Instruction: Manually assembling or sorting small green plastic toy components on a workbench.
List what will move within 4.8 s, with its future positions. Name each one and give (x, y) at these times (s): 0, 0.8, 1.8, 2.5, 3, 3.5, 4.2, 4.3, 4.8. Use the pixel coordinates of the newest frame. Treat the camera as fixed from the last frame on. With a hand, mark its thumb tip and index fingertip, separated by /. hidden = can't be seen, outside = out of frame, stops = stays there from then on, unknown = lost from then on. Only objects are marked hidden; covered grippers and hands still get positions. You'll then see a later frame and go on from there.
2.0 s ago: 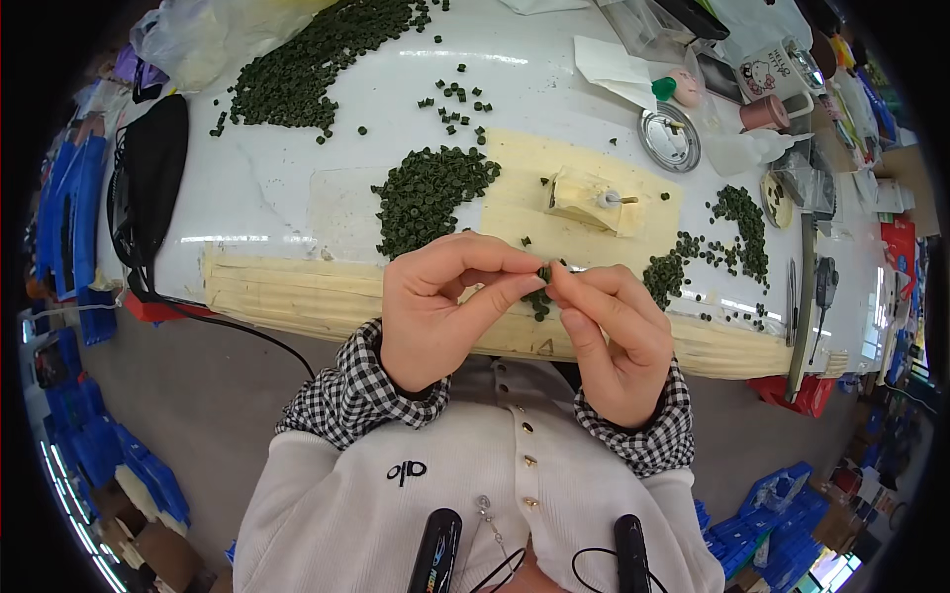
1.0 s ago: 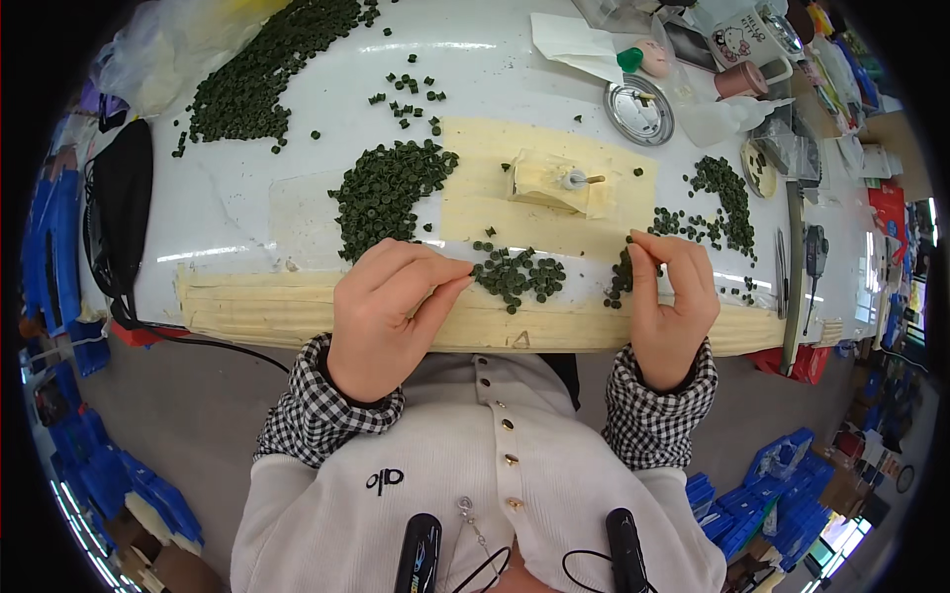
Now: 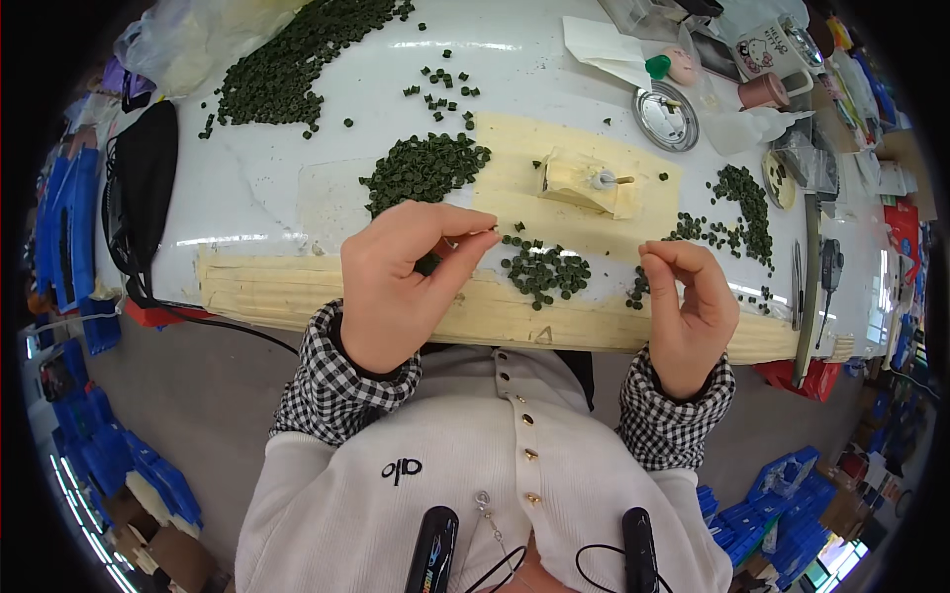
small green plastic wheel: (493, 228) (557, 272) (556, 280) (554, 282) stops
left hand: (477, 248)/(476, 235) (535, 280)/(545, 262) (533, 297)/(549, 267) (530, 300)/(543, 272) (530, 297)/(543, 277) (524, 290)/(538, 271) stops
right hand: (647, 262)/(655, 247) (561, 283)/(565, 269) (558, 293)/(568, 269) (561, 290)/(567, 271) (562, 291)/(564, 272) (559, 286)/(564, 266) stops

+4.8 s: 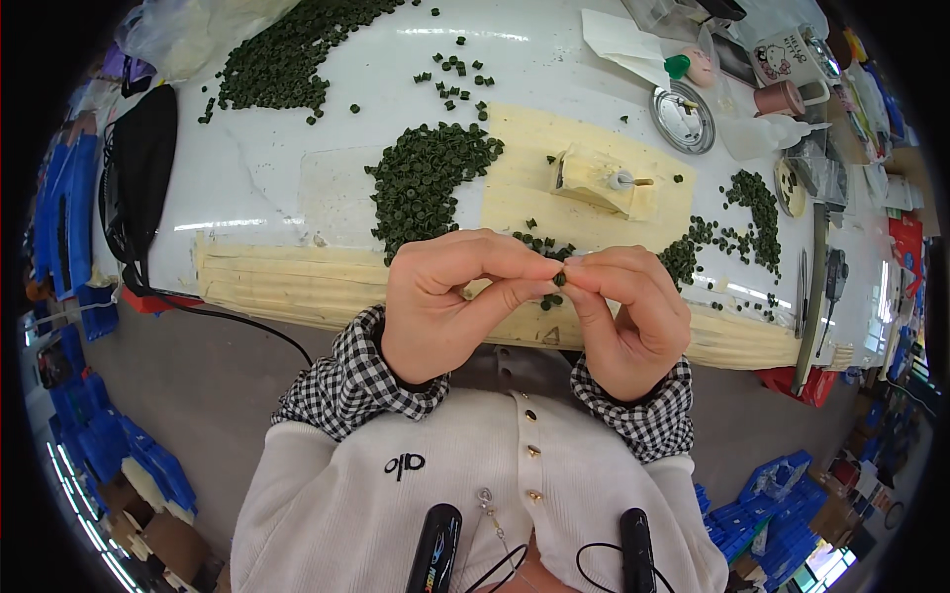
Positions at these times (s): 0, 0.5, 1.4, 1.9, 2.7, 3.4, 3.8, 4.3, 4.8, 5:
needle applicator with wooden handle: (643, 182) (643, 182) (643, 182) (643, 182) (637, 178) (614, 266) (608, 269) (640, 258) (636, 169) (635, 168)
small green plastic wheel: (560, 279) (561, 276) (559, 278) (558, 284) (551, 267) (562, 283) (562, 284) (561, 283) (537, 254) (531, 252)
left hand: (529, 286)/(549, 271) (529, 284)/(551, 264) (528, 288)/(542, 267) (529, 289)/(546, 272) (525, 278)/(535, 259) (533, 296)/(543, 277) (534, 296)/(541, 279) (532, 294)/(542, 279) (518, 274)/(522, 248) (514, 272)/(515, 247)
right hand: (567, 287)/(572, 267) (567, 284)/(574, 268) (565, 283)/(573, 269) (565, 286)/(571, 271) (643, 191)/(652, 177) (613, 259)/(609, 252) (596, 264)/(603, 256) (680, 237)/(661, 231) (649, 169)/(657, 150) (630, 226)/(633, 195)

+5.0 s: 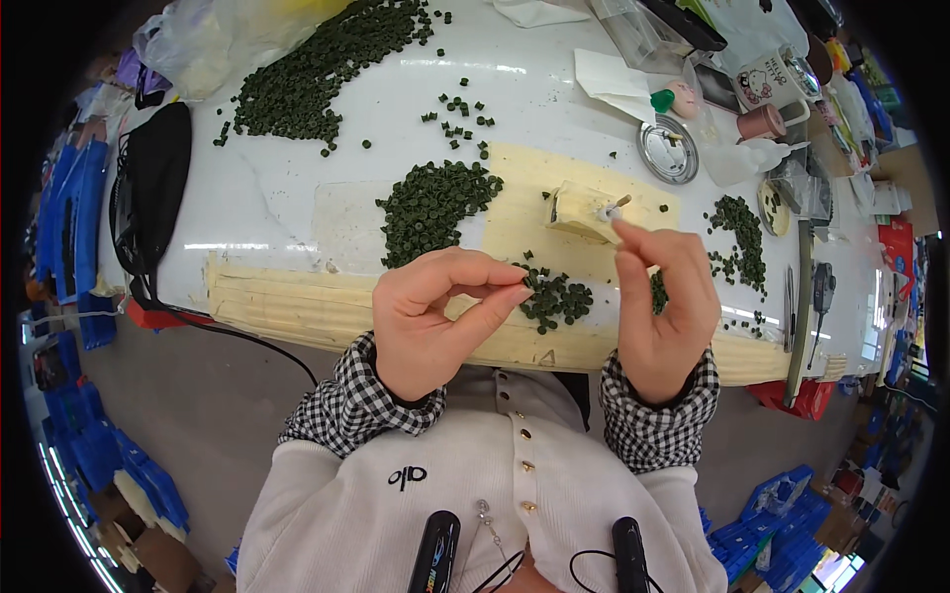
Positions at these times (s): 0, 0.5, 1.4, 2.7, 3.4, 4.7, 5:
small green plastic wheel: hidden hidden hidden hidden hidden (501, 259) (551, 300)
left hand: (513, 299)/(514, 276) (521, 306)/(519, 286) (524, 309)/(518, 291) (512, 292)/(525, 270) (504, 297)/(520, 281) (481, 273)/(488, 256) (533, 306)/(544, 294)
right hand: (617, 255)/(620, 227) (557, 309)/(550, 281) unknown

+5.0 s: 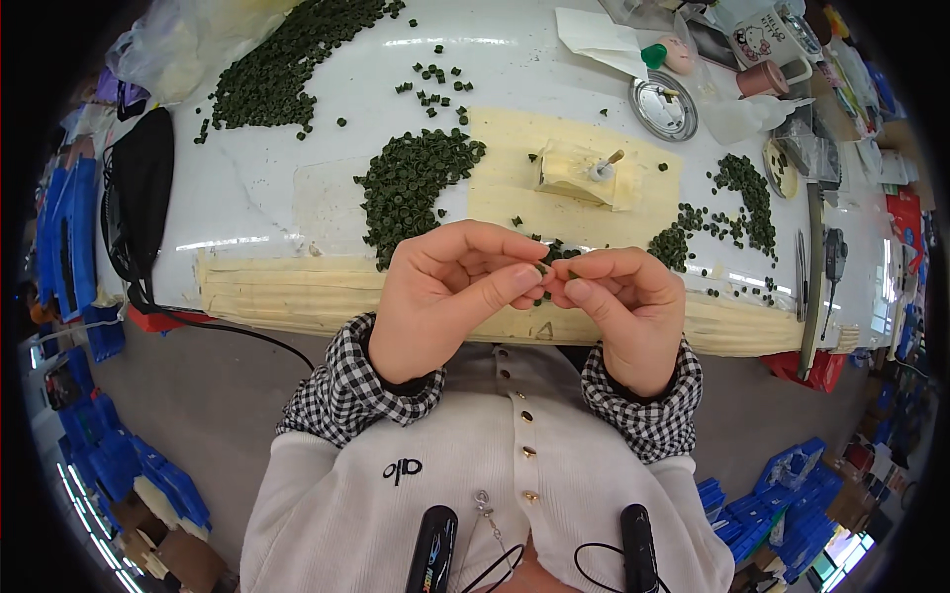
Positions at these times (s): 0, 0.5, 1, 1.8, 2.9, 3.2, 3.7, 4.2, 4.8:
needle applicator with wooden handle: (613, 157) (613, 157) (613, 157) (613, 157) (613, 157) (613, 157) (613, 157) (613, 157) (660, 228)
right hand: (575, 288)/(570, 263) (569, 283)/(569, 257) (560, 284)/(564, 257) (556, 286)/(560, 261) (552, 292)/(552, 258) (556, 294)/(548, 259) (562, 291)/(554, 256) (631, 220)/(647, 186) (679, 212)/(683, 203)

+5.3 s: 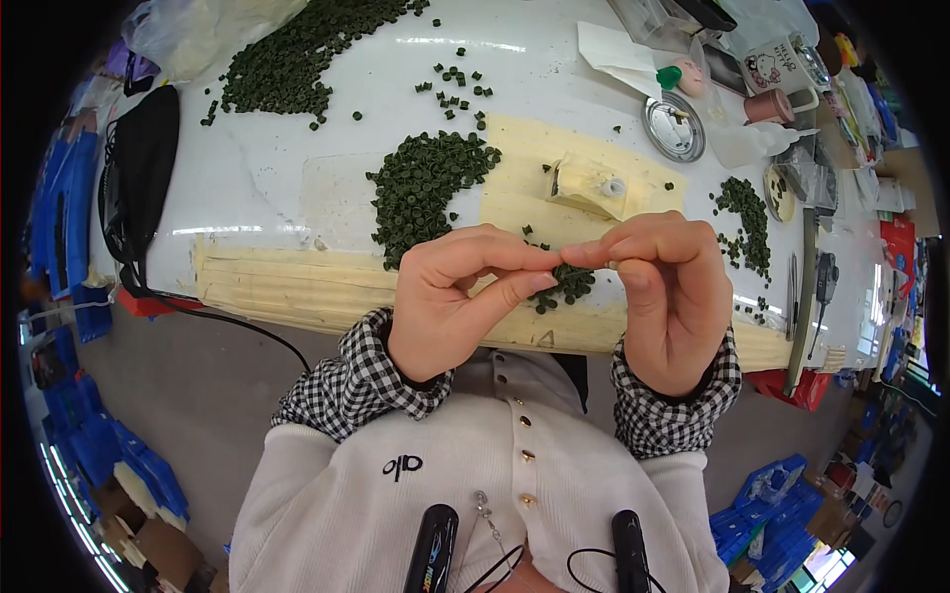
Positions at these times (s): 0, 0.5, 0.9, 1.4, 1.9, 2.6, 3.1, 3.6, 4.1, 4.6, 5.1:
needle applicator with wooden handle: (609, 264) (638, 245) (628, 181) (617, 175) stops
left hand: (537, 285)/(551, 262) (535, 284)/(551, 260) (526, 274)/(539, 255) (526, 272)/(540, 245) (528, 275)/(541, 254) (494, 266)/(498, 253) (456, 218)/(450, 209) (535, 284)/(546, 262) (535, 287)/(548, 272) (539, 292)/(552, 270) (539, 298)/(548, 275)
right hand: (630, 259)/(623, 247) (664, 233)/(656, 222) (638, 184)/(649, 176) (566, 298)/(564, 254) (556, 305)/(555, 262) (648, 278)/(659, 275) (631, 280)/(643, 263) (572, 296)/(570, 274) (580, 291)/(577, 270) (574, 292)/(576, 275) (564, 296)/(575, 280)

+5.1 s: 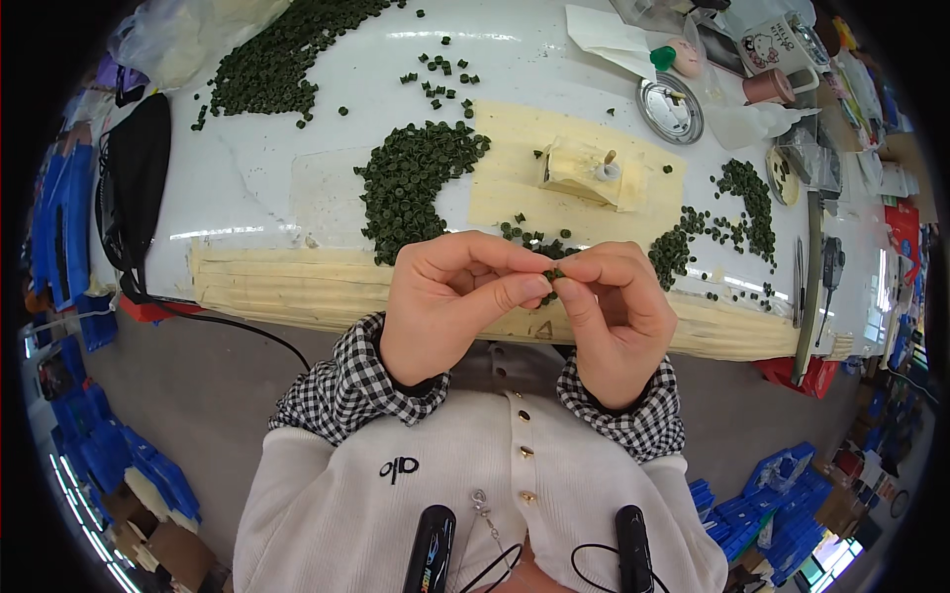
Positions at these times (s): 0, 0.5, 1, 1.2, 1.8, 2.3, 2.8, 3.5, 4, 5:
needle applicator with wooden handle: (610, 157) (610, 157) (610, 157) (610, 157) (610, 157) (610, 157) (604, 161) (598, 258) (627, 245) (611, 156)
small green plastic wheel: (549, 276) (548, 266) (550, 268) (548, 268) (544, 275) (537, 258) (536, 253) (543, 265) (544, 263) (533, 254)
left hand: (531, 289)/(541, 264) (527, 284)/(533, 258) (526, 279)/(539, 253) (525, 281)/(535, 256) (522, 288)/(537, 263) (519, 271)/(527, 247) (517, 267)/(524, 244) (522, 280)/(532, 257) (521, 278)/(531, 255) (509, 267)/(518, 244)
right hand: (558, 286)/(568, 269) (550, 295)/(557, 269) (554, 296)/(557, 268) (553, 295)/(555, 266) (548, 304)/(545, 277) (583, 276)/(590, 236) (627, 173)/(637, 160) (578, 256)/(591, 239) (627, 234)/(623, 217) (561, 297)/(545, 247)

